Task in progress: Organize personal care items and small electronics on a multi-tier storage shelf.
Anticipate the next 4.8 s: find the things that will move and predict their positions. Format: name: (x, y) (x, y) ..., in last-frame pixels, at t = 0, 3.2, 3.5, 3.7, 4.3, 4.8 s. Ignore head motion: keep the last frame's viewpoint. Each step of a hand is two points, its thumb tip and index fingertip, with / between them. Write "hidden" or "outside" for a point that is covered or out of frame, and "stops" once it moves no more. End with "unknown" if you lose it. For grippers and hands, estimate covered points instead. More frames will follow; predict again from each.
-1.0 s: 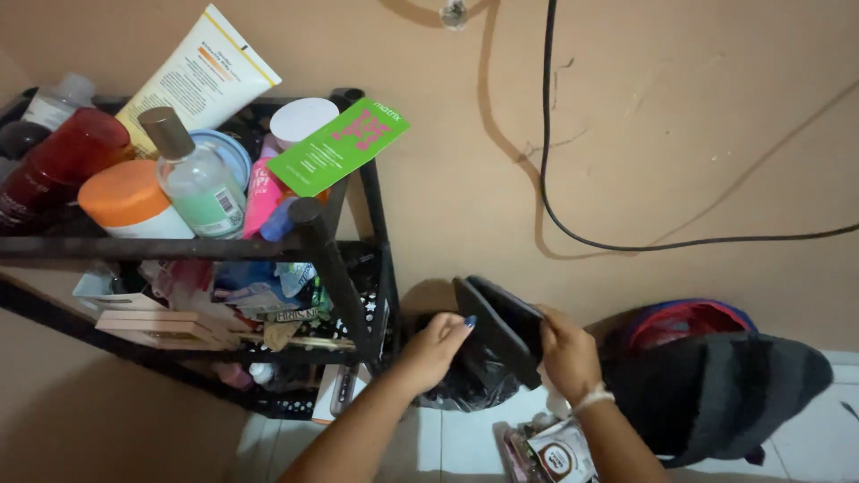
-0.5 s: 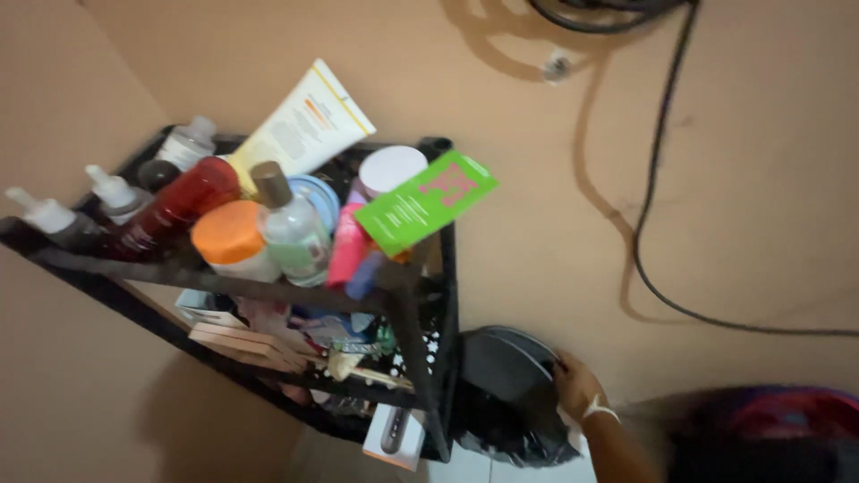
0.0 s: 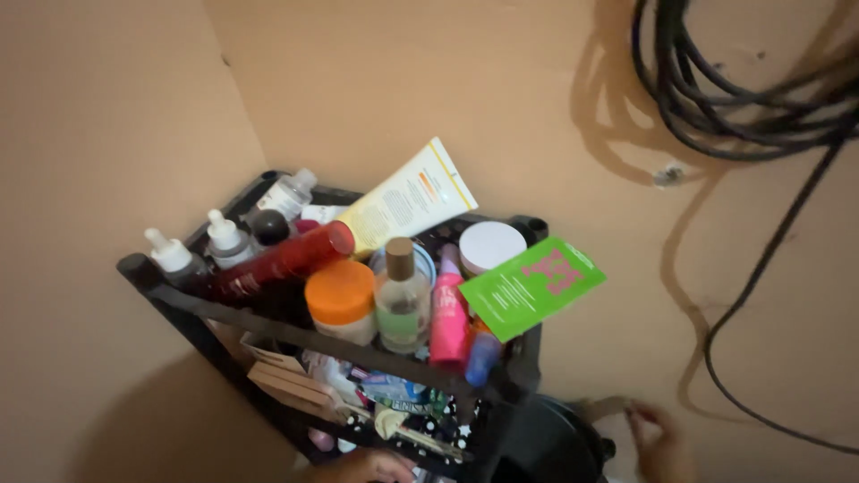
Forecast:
large white and yellow tube: (407, 201) (407, 201) (407, 201) (407, 201) (393, 190) (257, 98)
red bottle: (279, 263) (279, 263) (279, 263) (288, 254) (314, 228) (226, 186)
white wipe: hidden outside (612, 458) (596, 419) (520, 236) (465, 202)
right hand: (630, 416)/(635, 410) (621, 442)/(621, 439) (627, 356)/(629, 359) (515, 244)/(521, 216) (446, 163)/(450, 174) (324, 26)/(348, 27)

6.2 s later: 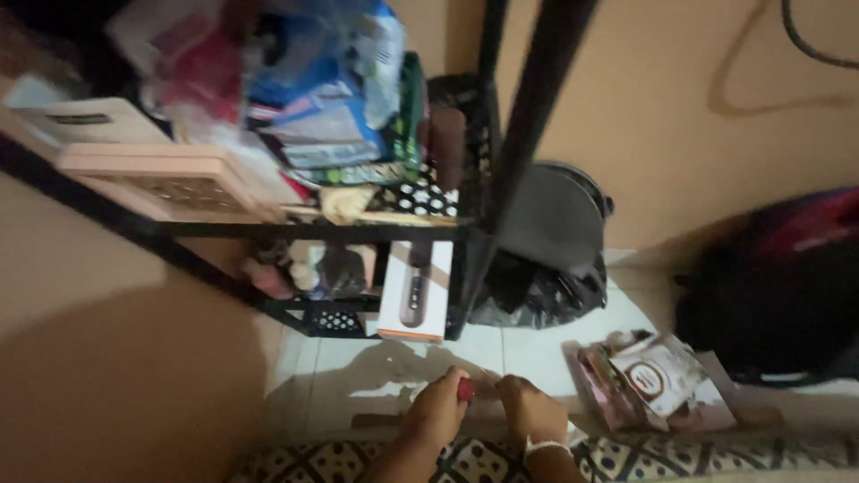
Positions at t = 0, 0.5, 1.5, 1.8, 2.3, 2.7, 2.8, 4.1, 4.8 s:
red bottle: (464, 389) (494, 395) hidden hidden hidden hidden hidden (507, 382) (507, 382)
small bottle with round black cap: outside outside outside outside outside hidden hidden hidden (556, 370)
white wipe: (574, 433) hidden hidden outside outside hidden hidden (632, 423) (631, 419)
left hand: (466, 399)/(463, 375) (482, 373)/(487, 393) outside unknown
right hand: (503, 388)/(504, 387) (518, 393)/(526, 366) unknown

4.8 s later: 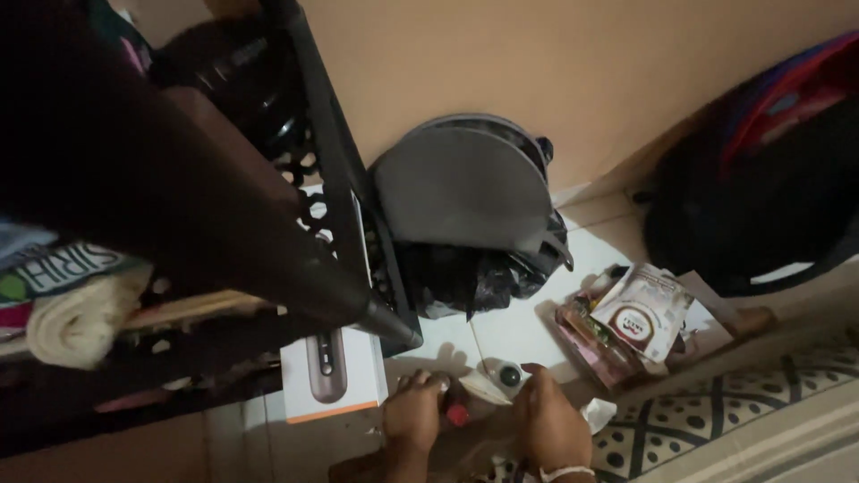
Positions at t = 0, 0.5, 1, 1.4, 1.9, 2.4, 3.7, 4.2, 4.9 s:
white wipe: (597, 413) (499, 439) hidden hidden outside hidden hidden outside outside
left hand: (433, 393)/(444, 383) (439, 443)/(441, 439) unknown

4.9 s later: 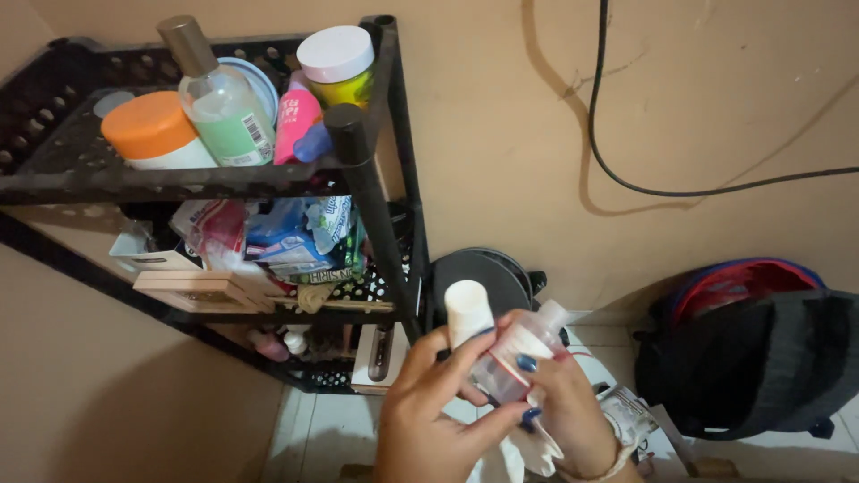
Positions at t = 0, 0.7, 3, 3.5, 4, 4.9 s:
small clear bottle with white label: (521, 356) (541, 375) (475, 408) stops
small white tube with pink stripe: (470, 317) (498, 338) hidden hidden hidden hidden
flat dark pink applicator: (574, 360) (591, 369) hidden hidden hidden hidden
white jar with orange lid: (154, 131) (154, 131) (154, 131) (166, 145) (140, 135) outside
round light blue and black compact: (252, 83) (252, 83) (252, 83) (252, 83) (223, 105) (252, 90)
white wipe: (521, 453) (585, 445) hidden (403, 98) (304, 41) (318, 57)
left hand: (519, 409)/(491, 331) (524, 418)/(512, 360) unknown
right hand: (524, 359)/(504, 326) (556, 399)/(514, 337) (573, 369)/(574, 347) (280, 88)/(242, 26) (215, 92)/(167, 62) (202, 67)/(258, 63)

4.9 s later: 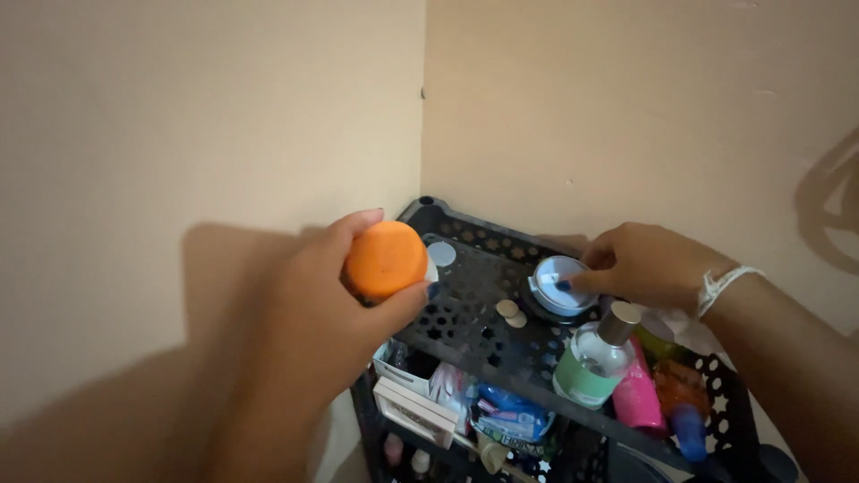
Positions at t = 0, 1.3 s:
white jar with orange lid: (389, 262) outside
left hand: (420, 291)/(376, 211) outside

